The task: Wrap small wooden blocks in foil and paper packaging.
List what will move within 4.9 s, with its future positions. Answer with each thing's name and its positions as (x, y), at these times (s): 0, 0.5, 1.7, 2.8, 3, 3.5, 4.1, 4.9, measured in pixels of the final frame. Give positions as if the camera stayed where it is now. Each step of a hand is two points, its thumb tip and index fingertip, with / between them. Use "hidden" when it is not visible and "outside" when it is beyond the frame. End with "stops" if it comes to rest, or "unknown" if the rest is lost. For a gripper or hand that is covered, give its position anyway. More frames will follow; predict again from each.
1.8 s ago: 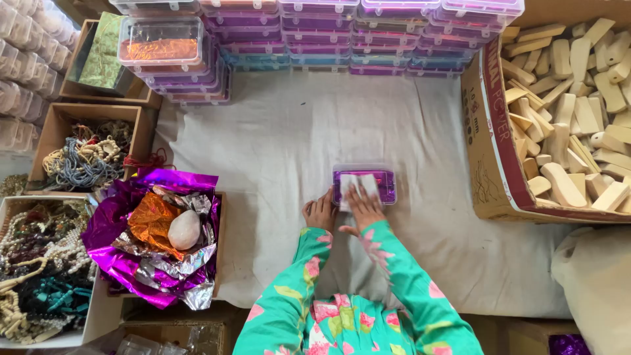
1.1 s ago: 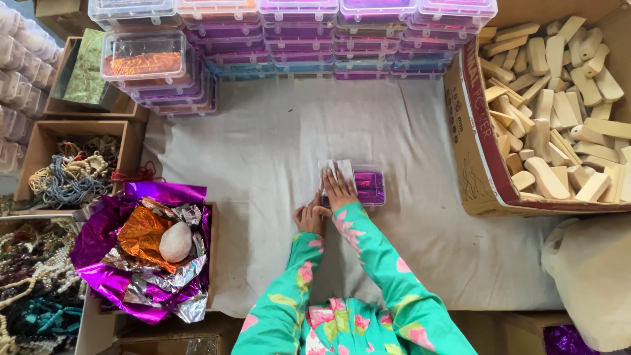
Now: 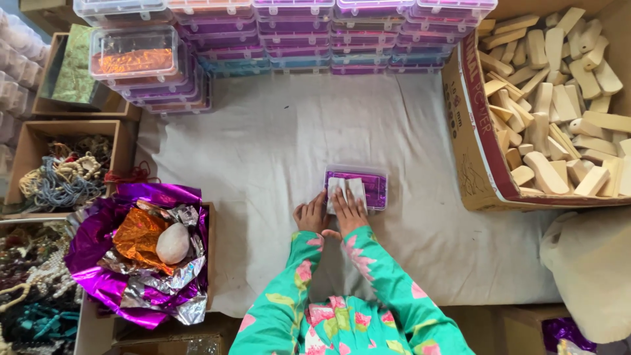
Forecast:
small white cloth: (346, 192) (339, 183) (365, 173) (363, 185) (339, 180) (370, 168) (357, 197) (376, 169)
right hand: (320, 235)/(335, 193) (318, 223)/(328, 184) (335, 204)/(354, 169) (336, 221)/(355, 185) (318, 221)/(326, 183) (356, 191)/(368, 162) (328, 233)/(352, 195) (353, 196)/(367, 164)

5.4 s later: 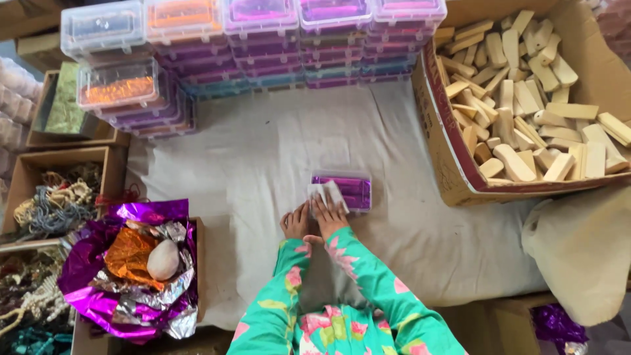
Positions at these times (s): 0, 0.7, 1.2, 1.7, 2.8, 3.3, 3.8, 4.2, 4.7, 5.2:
clear plastic box with purple foil inside: (341, 191) (341, 186) (342, 189) (340, 187) (340, 192) (342, 190) (341, 218) (339, 238) (242, 199) (109, 56)
small white cloth: (326, 197) (329, 191) (328, 182) (332, 197) (356, 188) (363, 212) (385, 217) (387, 213) (389, 217) (391, 205)
left hand: (315, 218)/(307, 200) (320, 217)/(310, 199) (319, 218)/(310, 202) (318, 220)/(310, 200) (322, 222)/(310, 202) (350, 211)/(346, 182) (342, 238)/(347, 209) (342, 258)/(334, 232) (240, 222)/(231, 197) (136, 86)/(126, 49)
right hand: (305, 242)/(317, 199) (315, 237)/(318, 196) (314, 220)/(315, 187) (321, 241)/(324, 199) (353, 216)/(348, 190) (377, 227)/(365, 212) (391, 215)/(389, 208) (393, 216)/(389, 210) (393, 217)/(390, 214) (395, 224)/(394, 220)

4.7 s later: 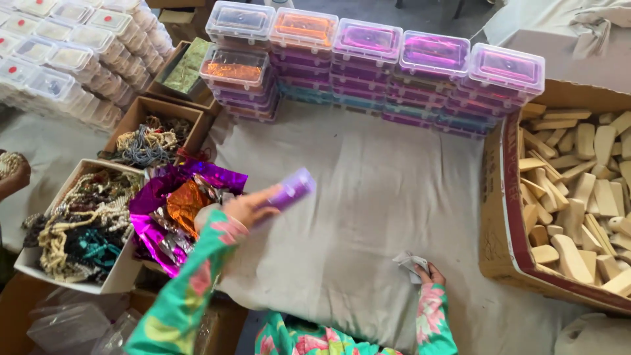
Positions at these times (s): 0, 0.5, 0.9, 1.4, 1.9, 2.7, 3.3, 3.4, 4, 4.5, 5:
clear plastic box with purple foil inside: (286, 193) (228, 50) (237, 48) (224, 49) stops
small white cloth: (411, 264) (417, 254) (422, 258) (420, 252) (411, 257) (355, 255) (367, 252) stops
pale wooden block: hidden hidden hidden hidden hidden hidden hidden hidden (580, 216) (613, 220) (563, 217)
left hand: (277, 213)/(277, 189) (237, 76)/(241, 46) (233, 59)/(245, 45) (264, 102)/(268, 80) (359, 319)/(371, 310) (351, 246)/(350, 246) (365, 252)/(361, 244) (366, 251)/(362, 243) stops
right hand: (416, 266)/(414, 261) (415, 273)/(416, 269) (428, 255)/(429, 252) (421, 261)/(422, 259) (415, 259)/(418, 258) (371, 260)/(372, 251) (514, 211)/(519, 200) (551, 214)/(573, 202) (604, 208)/(619, 210) (598, 213)/(621, 211) (548, 222)/(556, 206)

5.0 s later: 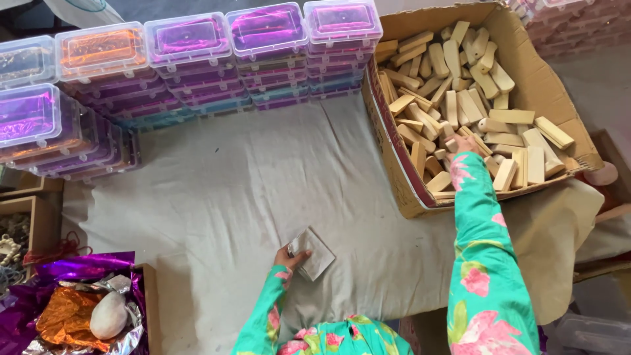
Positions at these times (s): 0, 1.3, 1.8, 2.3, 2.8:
rounded pale wooden block: hidden (309, 170) (285, 227) stops
pale wooden block: (455, 144) (336, 185) (305, 197) (285, 197) (285, 197)
right hand: (445, 154)/(446, 137) (330, 186)/(326, 182) (288, 213)/(288, 193) (302, 251)/(305, 228) (324, 262)/(316, 254)

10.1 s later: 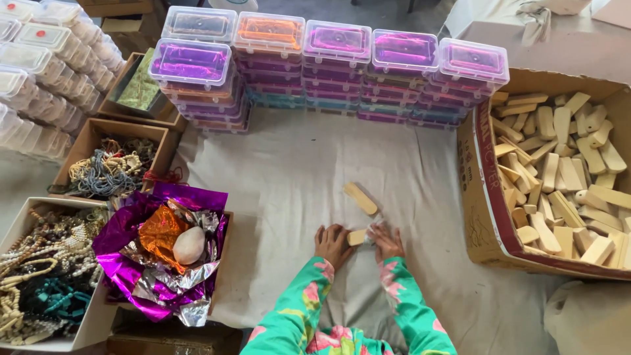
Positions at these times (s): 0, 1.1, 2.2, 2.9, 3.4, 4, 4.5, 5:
small white cloth: (375, 230) (368, 235) (363, 236) (364, 237) (374, 234) (374, 230) (360, 236) (354, 237)
right hand: (376, 244)/(365, 231) (371, 247)/(362, 231) (367, 249)/(359, 232) (368, 246)/(358, 236) (373, 246)/(363, 234) (379, 244)/(370, 233) (368, 250)/(357, 235) (361, 253)/(351, 237)

